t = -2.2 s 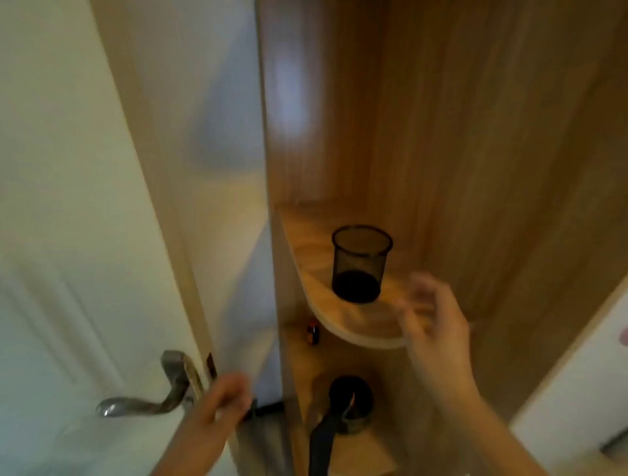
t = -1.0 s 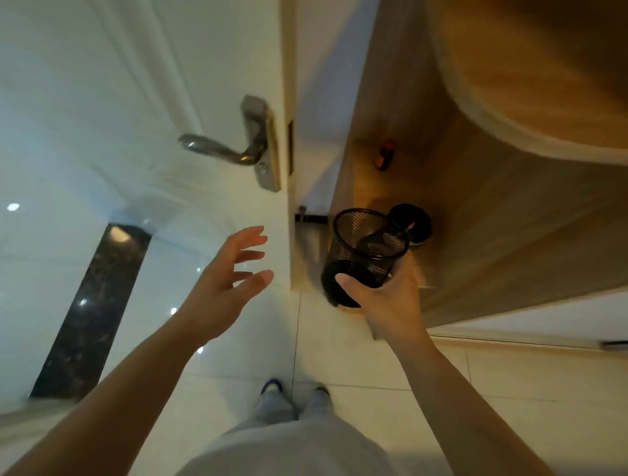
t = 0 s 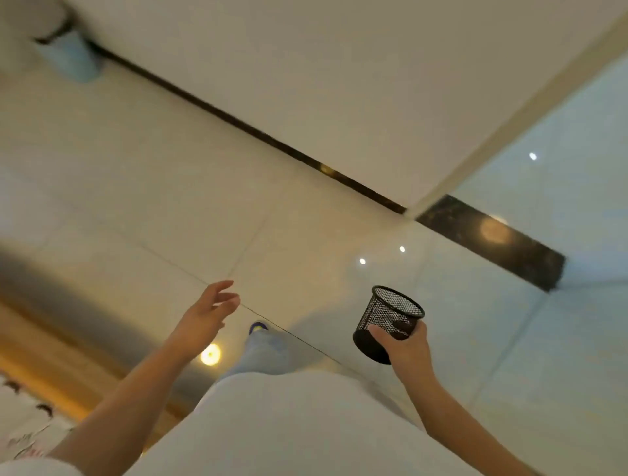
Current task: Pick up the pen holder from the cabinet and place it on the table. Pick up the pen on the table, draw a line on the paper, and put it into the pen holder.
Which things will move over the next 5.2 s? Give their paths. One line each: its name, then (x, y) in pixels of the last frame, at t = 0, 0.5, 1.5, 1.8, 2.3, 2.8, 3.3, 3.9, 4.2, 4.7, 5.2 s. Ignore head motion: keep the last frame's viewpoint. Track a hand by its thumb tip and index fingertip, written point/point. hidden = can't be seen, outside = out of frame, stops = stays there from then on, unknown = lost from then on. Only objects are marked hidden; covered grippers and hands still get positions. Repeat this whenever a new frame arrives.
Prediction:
black mesh pen holder: (387, 324) (167, 166) outside outside outside outside outside outside outside outside outside
left hand: (238, 299)/(236, 282) outside outside outside outside outside outside outside outside outside outside
right hand: (370, 325)/(402, 313) (156, 178)/(187, 164) outside outside outside outside outside outside outside outside outside

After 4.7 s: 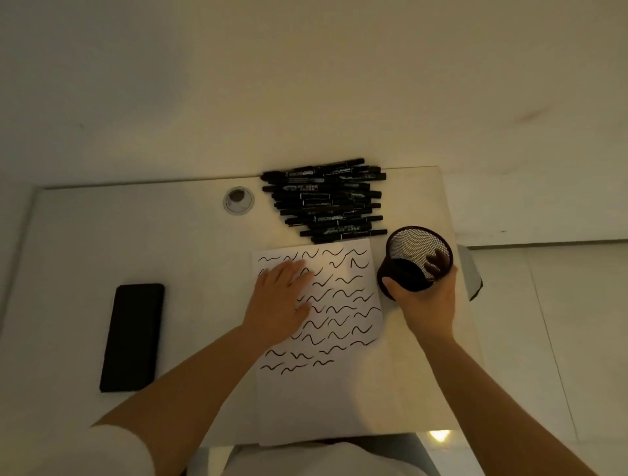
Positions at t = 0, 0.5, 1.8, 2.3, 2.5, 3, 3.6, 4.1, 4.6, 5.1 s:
thin black marker pen: (314, 167) (314, 167) (314, 167) (312, 168) (313, 164) (323, 167) (311, 244) (337, 337) (342, 362) (390, 327)
left hand: (308, 299)/(309, 268) (312, 288)/(316, 262) (300, 305)/(307, 276) (282, 289)/(294, 268) (273, 275)/(285, 253) (269, 266)/(279, 244) (256, 272)/(255, 247) (307, 365)/(306, 348) (302, 393)/(300, 410) (308, 336)/(305, 347)
right hand: (382, 279)/(434, 252) (387, 269)/(438, 240) (325, 251)/(323, 236) (303, 181)/(306, 170) (303, 172)/(309, 161) (299, 172)/(308, 160) (296, 257)/(291, 241) (312, 353)/(312, 371) (332, 362)/(322, 384) (361, 336)/(360, 348)

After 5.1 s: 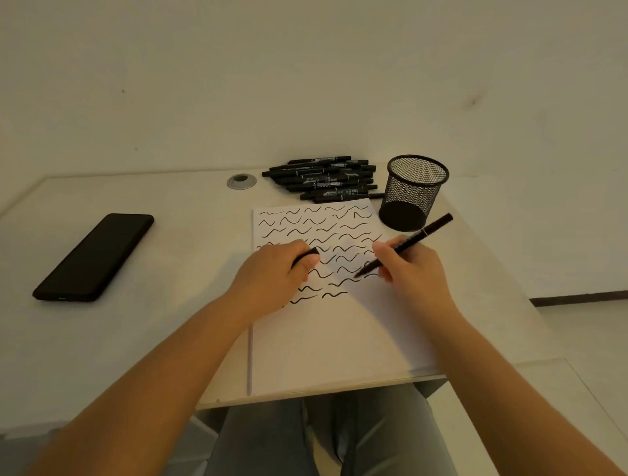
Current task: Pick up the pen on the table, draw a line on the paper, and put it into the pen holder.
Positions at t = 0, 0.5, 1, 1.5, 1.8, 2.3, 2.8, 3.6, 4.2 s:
thin black marker pen: (404, 245) (406, 259) (431, 229) (393, 186) (370, 225) (344, 234) (340, 236) (366, 168) (428, 162)
left hand: (314, 252)/(311, 269) (307, 250)/(306, 265) (313, 249)/(310, 261) (310, 252)/(313, 251) (310, 251)/(314, 251) (313, 248)/(313, 256) (304, 242)/(305, 267) (357, 145)/(356, 139) (314, 192)/(314, 185)
right hand: (374, 243)/(375, 255) (376, 257)/(377, 271) (400, 216)/(397, 229) (373, 171)/(359, 183) (351, 212)/(344, 223) (322, 225)/(323, 235) (313, 236)/(312, 241) (356, 175)/(356, 171) (421, 160)/(443, 117)

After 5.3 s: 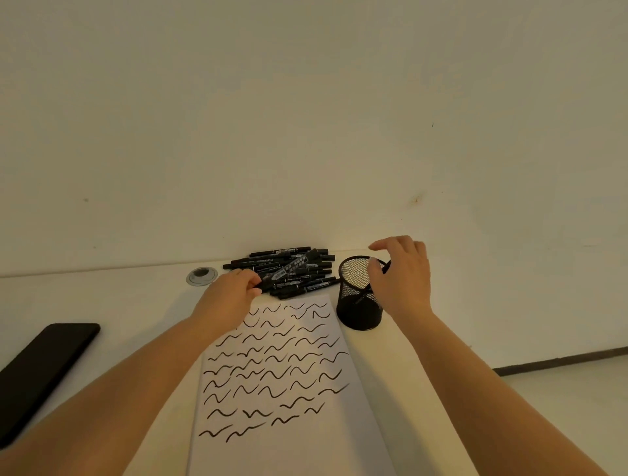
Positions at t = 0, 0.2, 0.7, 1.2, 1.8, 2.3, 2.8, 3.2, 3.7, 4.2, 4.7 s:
thick black marker pen: (283, 272) (305, 273) (327, 380) (354, 399) (389, 374) (407, 373) (327, 326) (315, 341) (306, 368) (311, 374) (311, 381)
left hand: (259, 283)/(259, 275) (274, 304)/(279, 293) (286, 398)/(285, 385) (287, 427)/(287, 467) (279, 378)/(282, 381) (278, 381)/(282, 386) (262, 366)/(268, 362) (259, 368)/(265, 356) (270, 384)/(273, 389) (268, 389)/(263, 420) (266, 393)/(269, 427)
right hand: (375, 258)/(371, 247) (340, 283)/(333, 278) (310, 362)/(296, 391) (338, 385)/(339, 406) (364, 372)/(361, 381) (379, 361)/(378, 367) (318, 313)/(311, 321) (307, 328)/(304, 340) (284, 345)/(291, 371) (285, 362)/(289, 385) (280, 370)/(284, 392)

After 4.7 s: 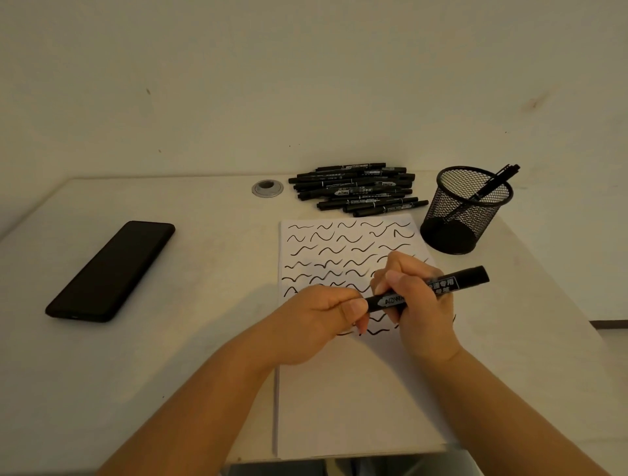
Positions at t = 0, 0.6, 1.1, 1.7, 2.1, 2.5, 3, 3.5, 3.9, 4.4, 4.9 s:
thick black marker pen: (418, 292) (392, 249) (493, 135) (465, 174) (456, 185) (457, 174) (449, 181) stops
thick black marker pen: hidden hidden hidden (357, 190) (354, 191) (342, 175) (404, 227) (379, 287) (383, 296) (399, 288) (411, 304)
left hand: (365, 299)/(371, 332) (380, 237)/(379, 242) (325, 189)/(327, 178) (324, 195)/(321, 187) (323, 193)/(317, 195) (312, 184)/(309, 193) (358, 248)/(362, 248) (336, 309)/(332, 323) (337, 329)/(348, 361) (344, 297)/(353, 313) (359, 322)/(355, 355)
right hand: (387, 274)/(385, 300) (390, 254)/(386, 242) (489, 124)/(511, 99) (460, 171)/(484, 123) (456, 171)/(463, 146) (456, 163)/(467, 135) (387, 218)/(369, 230) (367, 268)/(351, 297) (367, 286)/(352, 306) (370, 276)/(375, 302) (381, 287)/(407, 314)

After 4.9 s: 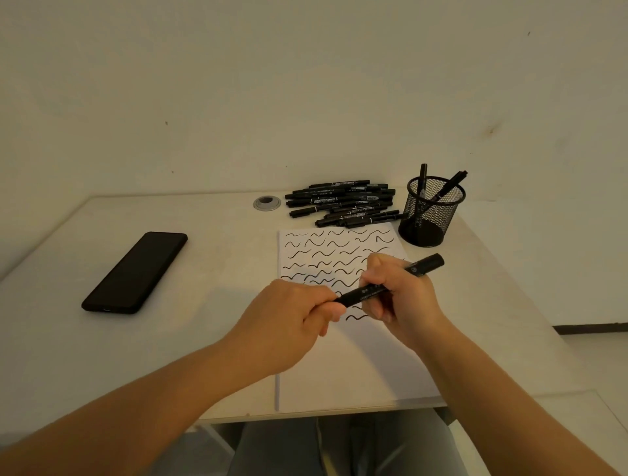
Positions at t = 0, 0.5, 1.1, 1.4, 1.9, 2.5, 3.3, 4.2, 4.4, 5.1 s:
thick black marker pen: (383, 285) (477, 244) (340, 311) (337, 316) (386, 259) (349, 264) (354, 285) (352, 298) (340, 283) (414, 172)
left hand: (342, 296)/(340, 321) (284, 297)/(288, 317) (292, 284)/(300, 294) (291, 286)/(301, 297) (291, 284)/(298, 294) (294, 289)/(300, 292) (303, 287)/(304, 308) (302, 293)/(305, 319) (293, 282)/(301, 300) (336, 187)/(336, 187)
right hand: (360, 272)/(378, 290) (436, 234)/(457, 248) (310, 311)/(315, 319) (305, 316)/(314, 324) (356, 247)/(356, 261) (332, 251)/(326, 267) (332, 275)/(334, 294) (325, 281)/(322, 300) (324, 271)/(324, 286) (405, 163)/(408, 154)

